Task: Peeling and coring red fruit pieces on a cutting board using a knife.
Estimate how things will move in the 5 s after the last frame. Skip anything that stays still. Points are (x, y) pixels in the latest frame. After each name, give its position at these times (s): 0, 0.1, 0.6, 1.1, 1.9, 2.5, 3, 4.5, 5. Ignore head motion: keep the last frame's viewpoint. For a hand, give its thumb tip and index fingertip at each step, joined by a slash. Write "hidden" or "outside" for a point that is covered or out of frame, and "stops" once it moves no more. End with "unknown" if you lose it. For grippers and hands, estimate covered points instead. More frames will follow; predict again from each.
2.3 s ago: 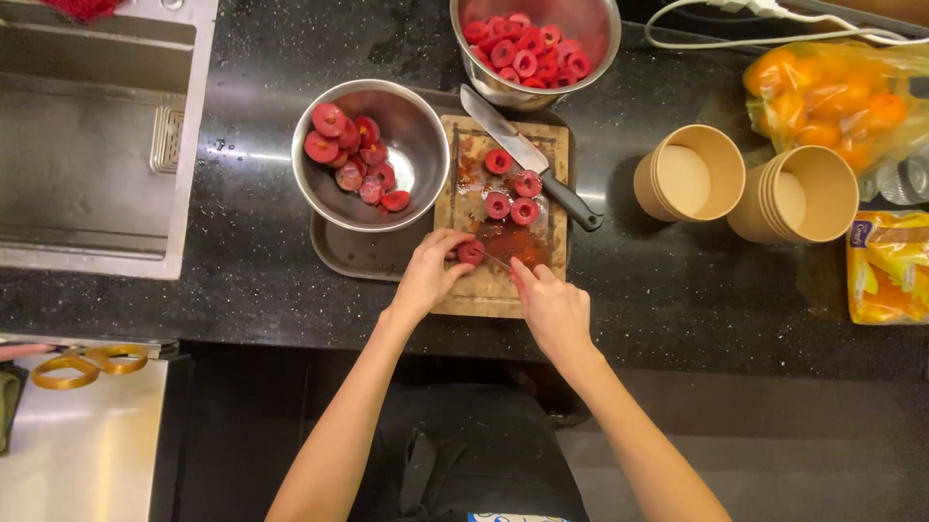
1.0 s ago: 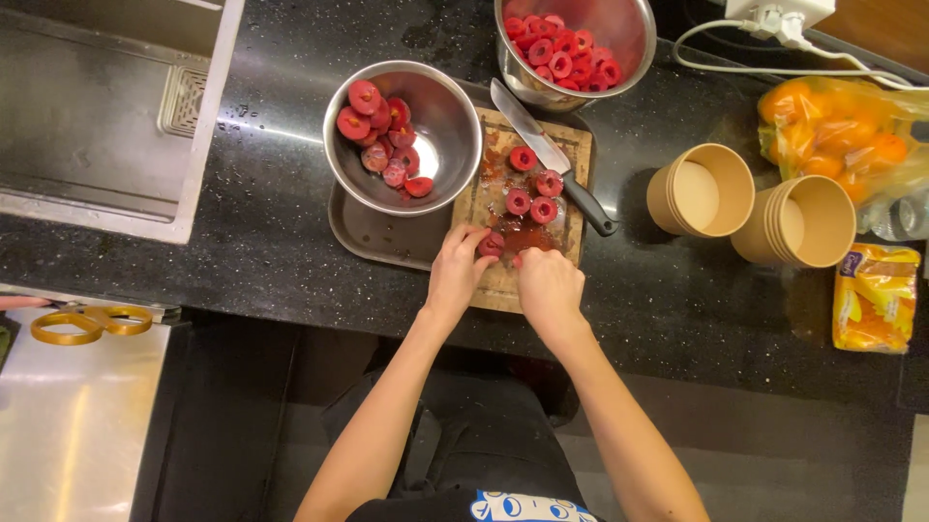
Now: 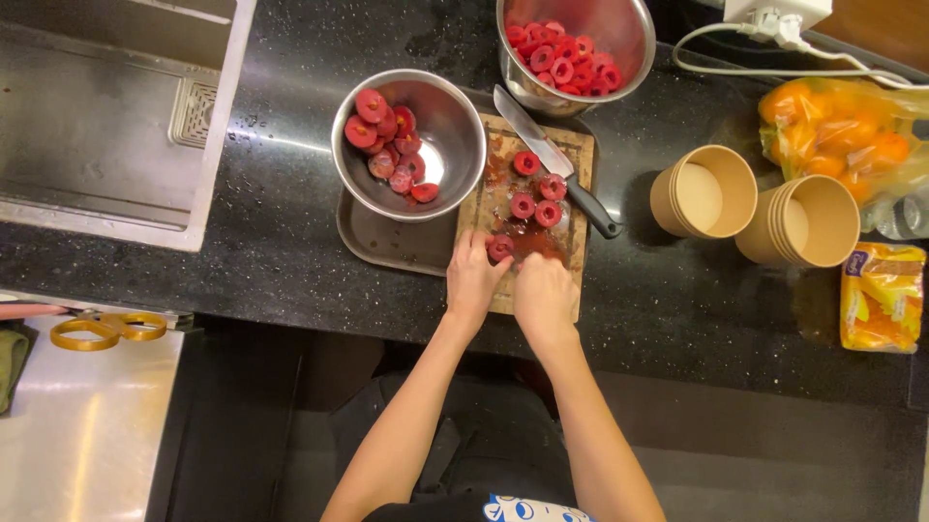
red plum half: (499, 248) (503, 248) (505, 245) (506, 246) (506, 244) (507, 247) (513, 248) stops
left hand: (509, 258)/(490, 239) (509, 257)/(492, 238) (510, 264)/(507, 234) (514, 262)/(502, 235) (516, 258)/(502, 235) (506, 263)/(509, 231) (520, 265)/(515, 235) (518, 271)/(515, 236) (524, 263)/(509, 240)
right hand: (523, 265)/(530, 271) (525, 264)/(529, 271) (533, 259)/(539, 268) (532, 263)/(535, 268) (530, 269)/(532, 273) (533, 267)/(537, 270) (539, 268)/(540, 268) (539, 266)/(545, 274) (549, 272)/(554, 281)

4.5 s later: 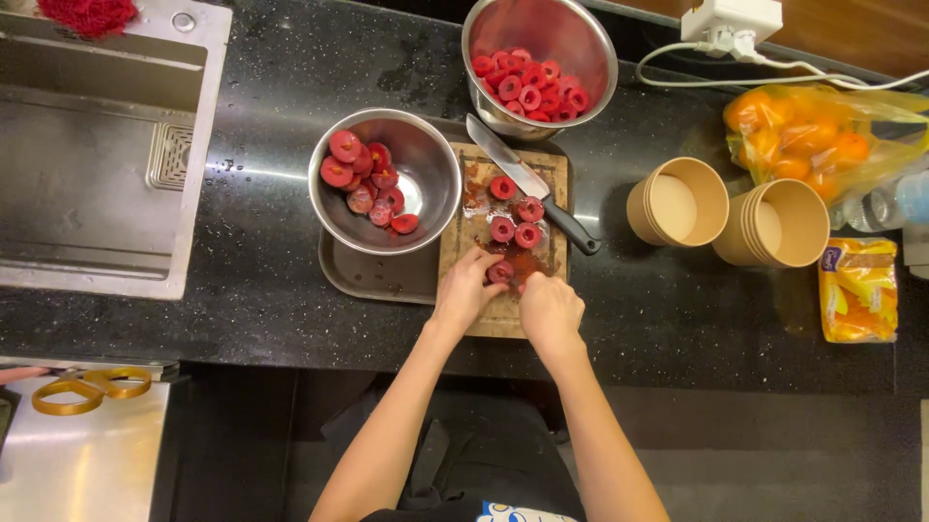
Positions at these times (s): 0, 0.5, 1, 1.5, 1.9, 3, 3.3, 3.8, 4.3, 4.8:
red plum half: (499, 271) (505, 269) (507, 288) (540, 297) (546, 280) (479, 273) stops
small red-handled paring knife: (518, 289) (528, 291) (541, 282) hidden hidden (524, 282) (544, 276) (516, 282) (512, 277) (506, 281)
left hand: (506, 292)/(500, 258) (511, 284)/(495, 262) (511, 307)/(502, 279) (520, 312)/(541, 291) (539, 297)/(541, 279) (468, 289)/(477, 249) (491, 282)/(474, 242) stops
right hand: (526, 285)/(532, 293) (536, 292)/(542, 299) (550, 290)/(561, 270) (558, 298)/(538, 283) (553, 292)/(550, 268) (534, 296)/(542, 285) (553, 295)/(559, 287) (522, 290)/(527, 278) (525, 289)/(524, 279) (520, 277)/(522, 283)

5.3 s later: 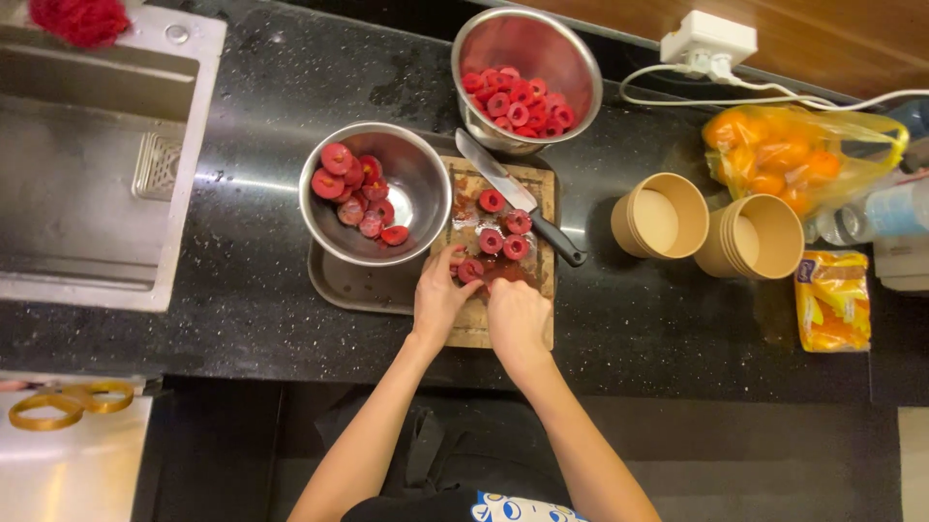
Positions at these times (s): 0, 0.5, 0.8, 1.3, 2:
red plum half: (469, 271) (496, 282) (527, 293) (560, 279) (572, 272)
small red-handled paring knife: (488, 286) (530, 283) (535, 288) (544, 299) (565, 321)
left hand: (480, 286)/(461, 246) (505, 299)/(495, 272) (517, 305)/(520, 281) (547, 287)/(559, 270) (552, 288)/(555, 266)
right hand: (500, 291)/(502, 298) (540, 292)/(546, 278) (546, 290)/(518, 275) (579, 291)/(560, 260) (594, 279)/(566, 245)

